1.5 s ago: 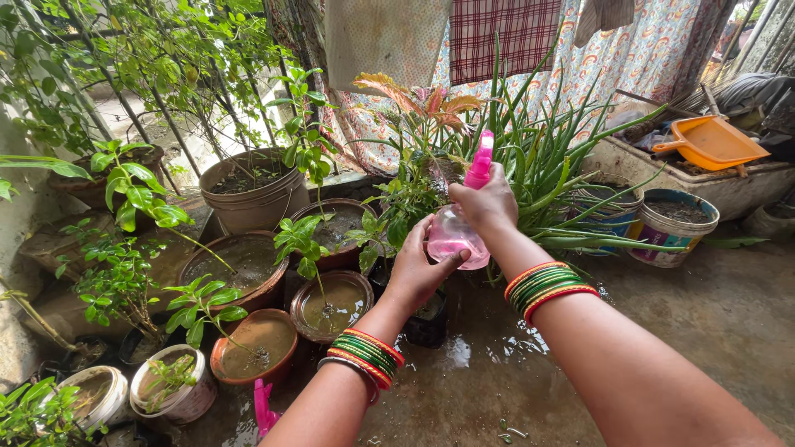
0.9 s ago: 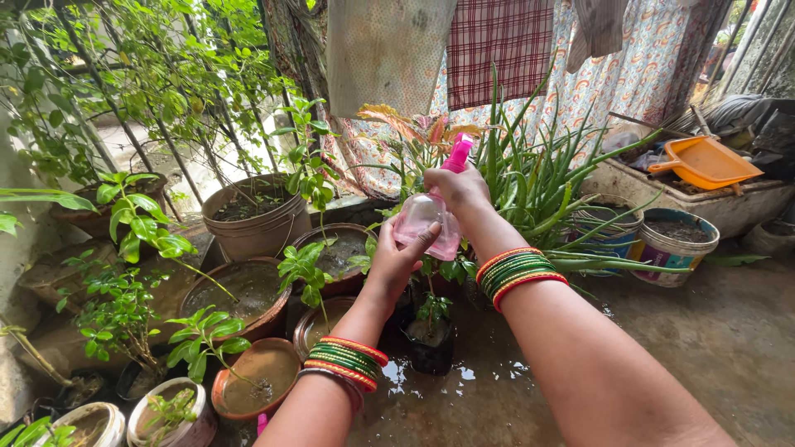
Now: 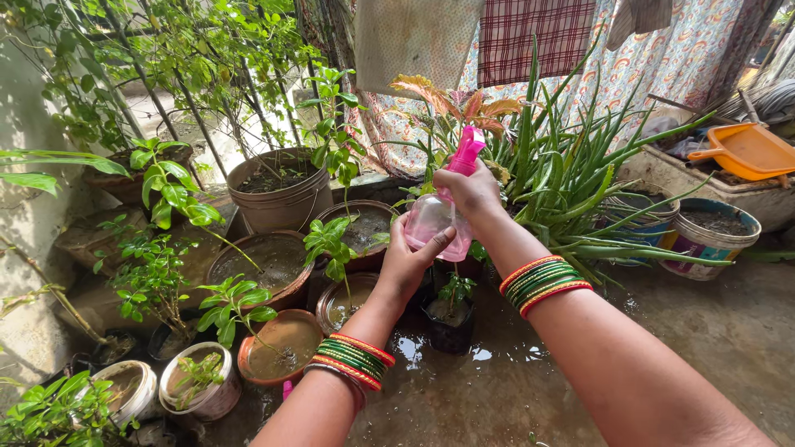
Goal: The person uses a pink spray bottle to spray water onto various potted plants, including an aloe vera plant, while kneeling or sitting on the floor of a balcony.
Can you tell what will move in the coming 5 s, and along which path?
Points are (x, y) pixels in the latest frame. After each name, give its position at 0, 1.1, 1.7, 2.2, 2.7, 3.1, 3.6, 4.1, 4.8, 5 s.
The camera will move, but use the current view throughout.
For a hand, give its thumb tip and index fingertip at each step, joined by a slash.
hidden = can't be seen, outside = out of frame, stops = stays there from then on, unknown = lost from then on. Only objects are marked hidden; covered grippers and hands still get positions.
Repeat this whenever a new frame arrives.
pink spray bottle: (446, 209) (410, 213) (388, 224) (374, 242) (370, 245) (378, 227) (382, 225) (402, 219) (428, 218) (428, 218)
left hand: (449, 233)/(416, 211) (377, 220)/(384, 218) (341, 222)/(371, 227) (327, 231)/(356, 246) (319, 231)/(351, 245) (317, 219)/(349, 229) (322, 223)/(361, 237) (353, 219)/(386, 226) (394, 222)/(405, 227) (396, 222)/(406, 225)
right hand: (439, 180)/(449, 171) (397, 184)/(408, 173) (370, 199)/(381, 180) (346, 218)/(356, 199) (345, 220)/(358, 203) (365, 198)/(371, 188) (360, 201)/(371, 186) (384, 197)/(392, 167) (412, 194)/(415, 186) (413, 193)/(418, 184)

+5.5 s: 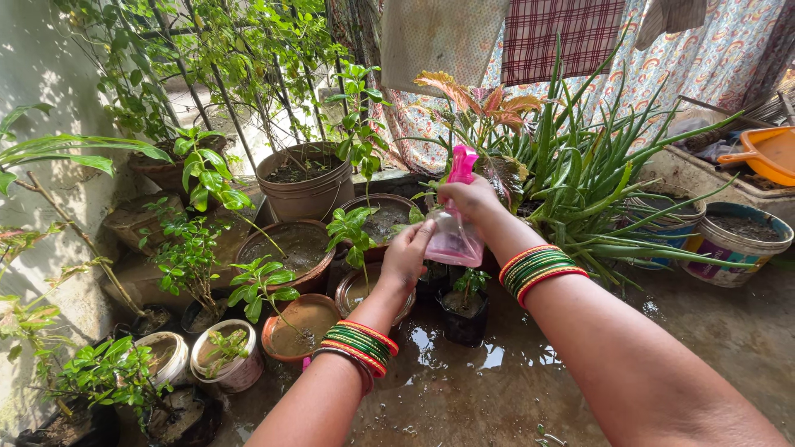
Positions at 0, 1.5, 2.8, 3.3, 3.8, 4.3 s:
pink spray bottle: (456, 219) (502, 200) (504, 205) (490, 205) (476, 205) (447, 210)
left hand: (429, 222)/(432, 225) (495, 231)/(466, 201) (491, 240)/(468, 211) (488, 251)/(458, 212) (479, 246)/(445, 208) (456, 247)/(424, 211)
right hand: (442, 195)/(446, 189) (502, 167)/(522, 160) (498, 173)/(522, 161) (487, 172)/(512, 161) (470, 169)/(497, 155) (434, 180)/(451, 168)

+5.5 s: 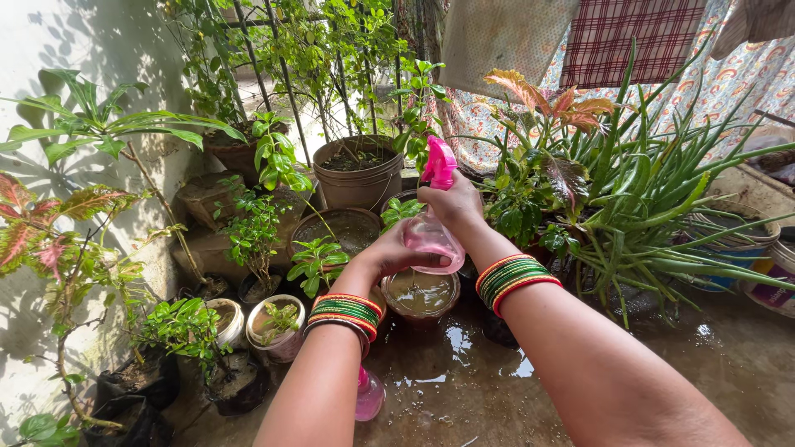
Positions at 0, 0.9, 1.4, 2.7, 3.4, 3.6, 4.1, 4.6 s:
pink spray bottle: (435, 222) (457, 212) (450, 214) (447, 220) (480, 219) (485, 218) (497, 223) (509, 221)
left hand: (441, 260)/(440, 222) (461, 235)/(436, 212) (404, 194)/(449, 205) (408, 194)/(446, 214) (447, 199)/(458, 199) (451, 197)/(470, 203) (471, 204)/(484, 210) (501, 226)/(491, 216)
right hand: (419, 194)/(431, 181) (447, 183)/(454, 173) (436, 183)/(450, 167) (435, 188)/(451, 180) (467, 189)/(475, 180) (475, 186)/(491, 182) (486, 196)/(498, 186) (498, 191)/(510, 182)

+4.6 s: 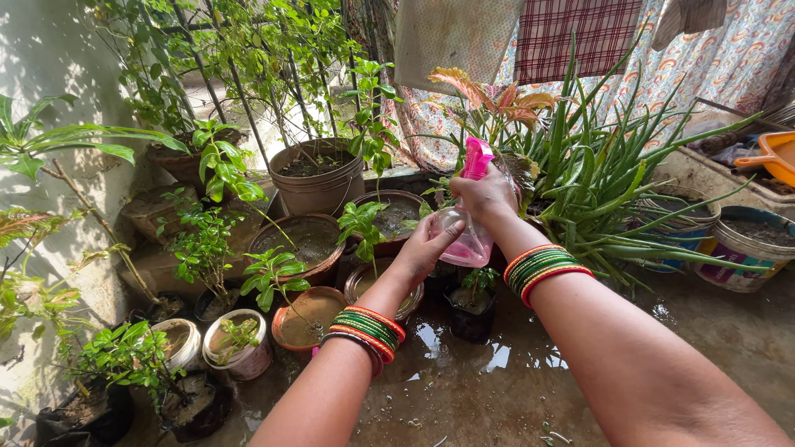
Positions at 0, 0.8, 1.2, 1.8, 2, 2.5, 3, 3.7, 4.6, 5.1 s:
pink spray bottle: (467, 217) (475, 221) (478, 222) (484, 220) (486, 216) (456, 218) (433, 227) (439, 226) (473, 227) (495, 226)
left hand: (458, 224)/(450, 213) (470, 238)/(446, 218) (473, 241)/(449, 218) (473, 242)/(453, 213) (468, 232)/(452, 211) (441, 206)/(446, 208) (419, 208)/(419, 213) (427, 210)/(419, 215) (459, 222)/(457, 221) (482, 239)/(473, 225)
right hand: (453, 188)/(465, 178) (462, 194)/(481, 182) (464, 194)/(481, 182) (476, 189)/(492, 184) (476, 185)/(489, 177) (443, 184)/(454, 173) (421, 190)/(429, 182) (427, 193)/(443, 189) (462, 191)/(480, 189) (491, 193)/(505, 192)

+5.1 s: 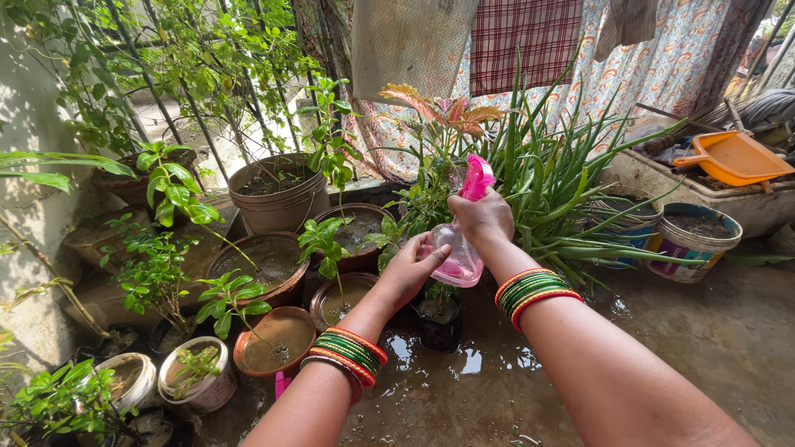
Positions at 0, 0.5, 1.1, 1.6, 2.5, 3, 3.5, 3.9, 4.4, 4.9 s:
pink spray bottle: (460, 236) (469, 236) (467, 234) (467, 232) (471, 233) (460, 227) (448, 233) (440, 233) (411, 235) (381, 244)
left hand: (447, 249)/(439, 235) (456, 254)/(446, 237) (434, 232)/(450, 237) (419, 221)/(437, 231) (428, 225)/(440, 229) (420, 219)/(430, 219) (417, 227)/(427, 232) (411, 226)/(423, 231) (384, 224)/(396, 231) (356, 231)/(371, 237)
right hand: (453, 203)/(467, 202) (463, 202)/(481, 198) (463, 203)/(477, 201) (467, 203)/(473, 200) (467, 199)/(474, 194) (465, 196)/(472, 199) (439, 200)/(449, 197) (429, 202)/(437, 196) (400, 203)/(415, 197) (366, 211)/(381, 201)

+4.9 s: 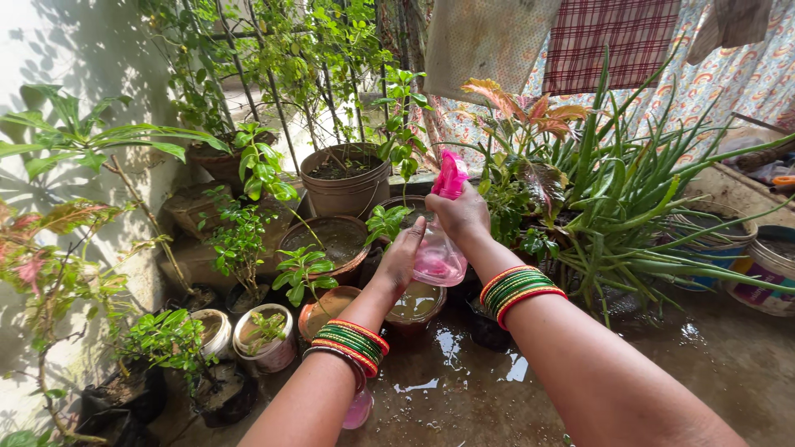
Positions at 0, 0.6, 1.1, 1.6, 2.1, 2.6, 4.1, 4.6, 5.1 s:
pink spray bottle: (440, 235) (396, 238) (371, 247) (353, 252) (328, 257) (329, 260) (376, 246) (392, 239) (418, 234)
left hand: (417, 219)/(429, 228) (370, 220)/(387, 234) (340, 231)/(364, 238) (313, 238)/(339, 241) (286, 242)/(319, 253) (285, 245)/(322, 259) (333, 232)/(364, 239) (349, 227)/(379, 234) (381, 232)/(399, 243)
right hand: (429, 201)/(444, 193) (385, 205)/(398, 196) (356, 218)/(364, 211) (344, 225)/(349, 217) (313, 229)/(319, 224) (305, 230)/(309, 222) (359, 215)/(356, 204) (378, 209)/(385, 205) (407, 201)/(417, 198)

